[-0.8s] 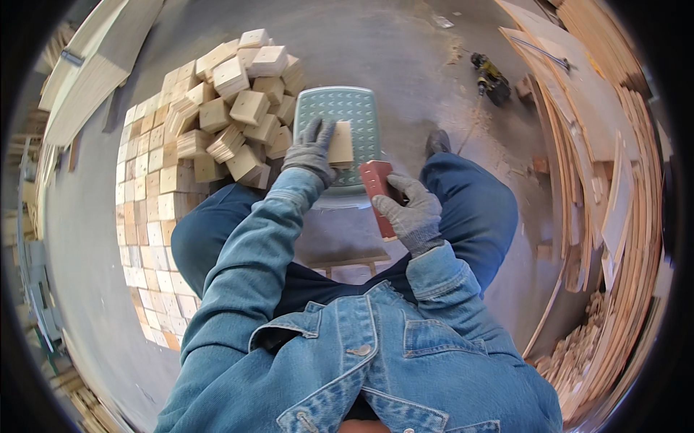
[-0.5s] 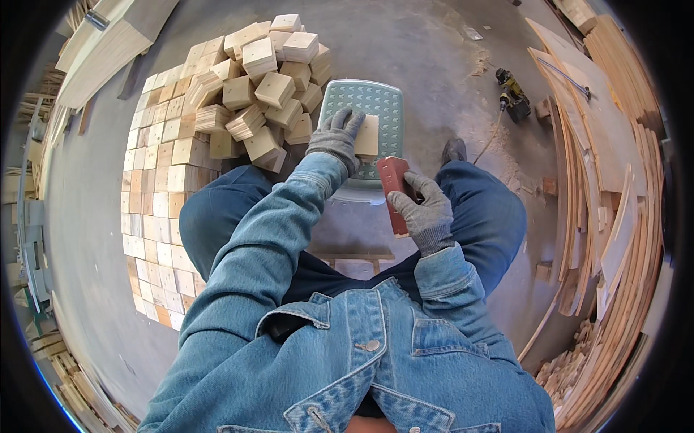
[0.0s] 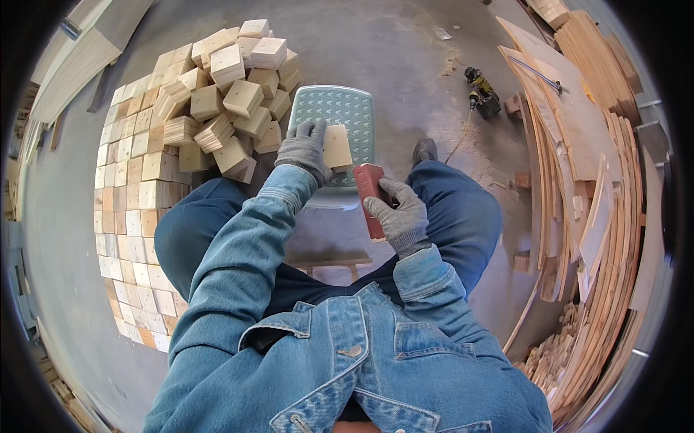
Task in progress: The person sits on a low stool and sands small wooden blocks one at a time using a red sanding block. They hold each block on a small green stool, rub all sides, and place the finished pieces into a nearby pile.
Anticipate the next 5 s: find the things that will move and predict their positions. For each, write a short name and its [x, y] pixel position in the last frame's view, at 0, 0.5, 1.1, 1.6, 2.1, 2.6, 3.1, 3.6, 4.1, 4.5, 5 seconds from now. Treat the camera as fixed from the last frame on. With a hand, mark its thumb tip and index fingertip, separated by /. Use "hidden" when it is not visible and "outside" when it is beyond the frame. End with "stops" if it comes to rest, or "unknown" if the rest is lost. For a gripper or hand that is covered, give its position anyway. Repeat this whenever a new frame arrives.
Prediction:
small wooden block: [335, 147] [336, 147] [344, 144] [349, 144] [348, 142] [345, 147] [351, 144] [347, 145] [344, 146] [347, 146] [355, 156]
red sanding block: [372, 200] [379, 198] [370, 183] [349, 159] [344, 149] [336, 113] [359, 172] [342, 113] [341, 138] [351, 135] [358, 114]
left hand: [332, 171]/[317, 122] [333, 173]/[310, 129] [353, 161]/[326, 125] [352, 165]/[325, 131] [347, 160]/[325, 130] [356, 164]/[326, 128] [351, 160]/[326, 130] [351, 162]/[325, 130] [347, 159]/[327, 131] [355, 164]/[327, 129] [364, 180]/[341, 136]
right hand: [368, 202]/[381, 182] [374, 199]/[389, 179] [364, 198]/[371, 171] [346, 182]/[340, 145] [337, 170]/[336, 134] [329, 131]/[328, 101] [352, 197]/[351, 162] [330, 131]/[335, 101] [338, 155]/[334, 125] [343, 153]/[344, 122] [350, 130]/[351, 100]

